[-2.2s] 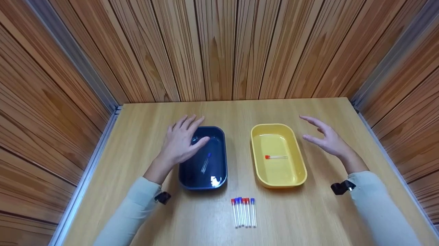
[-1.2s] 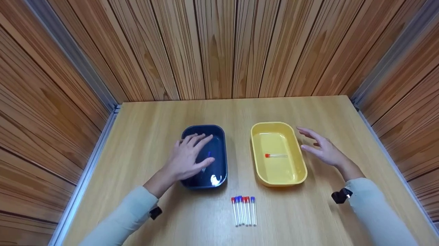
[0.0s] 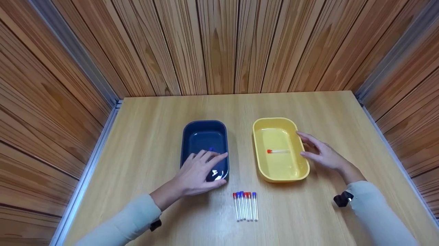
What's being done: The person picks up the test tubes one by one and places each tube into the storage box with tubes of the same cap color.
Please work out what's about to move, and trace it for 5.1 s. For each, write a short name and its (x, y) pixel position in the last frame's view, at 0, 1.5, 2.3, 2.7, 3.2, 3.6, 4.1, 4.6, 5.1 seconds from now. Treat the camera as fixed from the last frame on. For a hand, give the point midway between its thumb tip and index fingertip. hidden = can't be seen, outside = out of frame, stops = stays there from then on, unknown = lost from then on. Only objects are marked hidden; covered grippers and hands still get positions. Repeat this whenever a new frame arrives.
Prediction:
clear test tube with red cap: (236, 206) (236, 206) (236, 206) (236, 206) (236, 206) (236, 206) (236, 206) (242, 204) (244, 186)
left hand: (231, 167) (243, 197) (242, 208) (241, 207) (242, 207) (241, 207) (242, 207) (247, 205) (250, 185)

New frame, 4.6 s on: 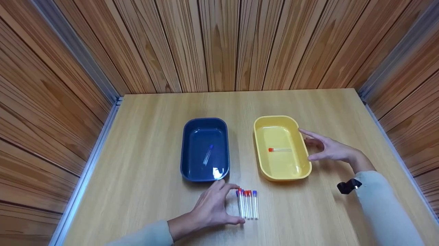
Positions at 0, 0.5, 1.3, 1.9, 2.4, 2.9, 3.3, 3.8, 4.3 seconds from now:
clear test tube with red cap: (242, 203) (245, 184) (246, 149) (248, 136) (251, 129) (259, 128) (269, 123) (283, 122) (289, 121)
left hand: (247, 204) (250, 184) (250, 150) (250, 136) (254, 130) (262, 129) (271, 124) (285, 122) (291, 122)

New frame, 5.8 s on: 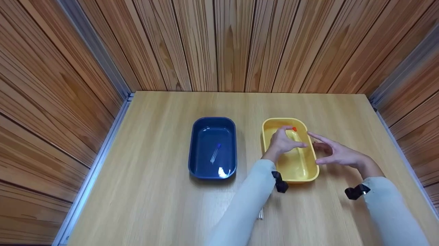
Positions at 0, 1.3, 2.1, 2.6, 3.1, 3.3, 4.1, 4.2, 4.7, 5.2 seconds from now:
clear test tube with red cap: (298, 135) (303, 146) (289, 152) stops
left hand: (303, 137) (307, 148) (307, 148) (306, 142) (307, 139) (305, 140) (285, 160) (283, 165) (271, 188) (263, 198)

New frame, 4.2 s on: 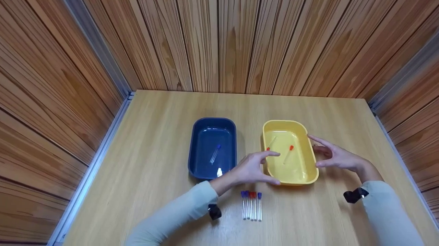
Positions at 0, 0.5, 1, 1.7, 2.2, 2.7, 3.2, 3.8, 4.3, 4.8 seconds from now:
clear test tube with red cap: (252, 206) (252, 206) (252, 206) (252, 206) (252, 206) (254, 200) (263, 197) (270, 174) (274, 164) (280, 156)
left hand: (283, 167) (271, 190) (262, 200) (257, 206) (258, 208) (259, 202) (269, 198) (276, 174) (280, 163) (286, 155)

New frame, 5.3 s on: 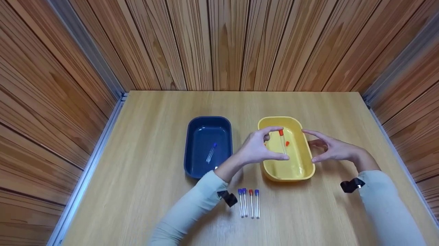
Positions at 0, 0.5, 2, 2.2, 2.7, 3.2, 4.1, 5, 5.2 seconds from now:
clear test tube with red cap: (283, 142) (289, 135) (292, 134) (292, 136) (295, 141) (298, 143) (299, 145) (295, 152) (295, 152)
left hand: (289, 142) (294, 135) (297, 135) (298, 137) (301, 142) stops

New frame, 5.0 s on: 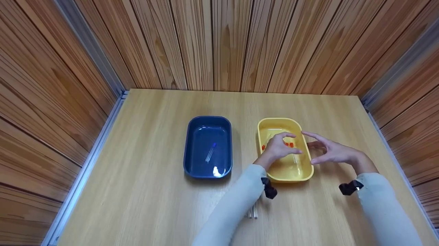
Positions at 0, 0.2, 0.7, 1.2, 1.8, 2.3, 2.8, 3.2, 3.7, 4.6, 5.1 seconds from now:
left hand: (302, 145) (301, 145) (300, 143) (302, 151) (301, 159) (290, 170) (274, 182) (265, 193) (258, 203) stops

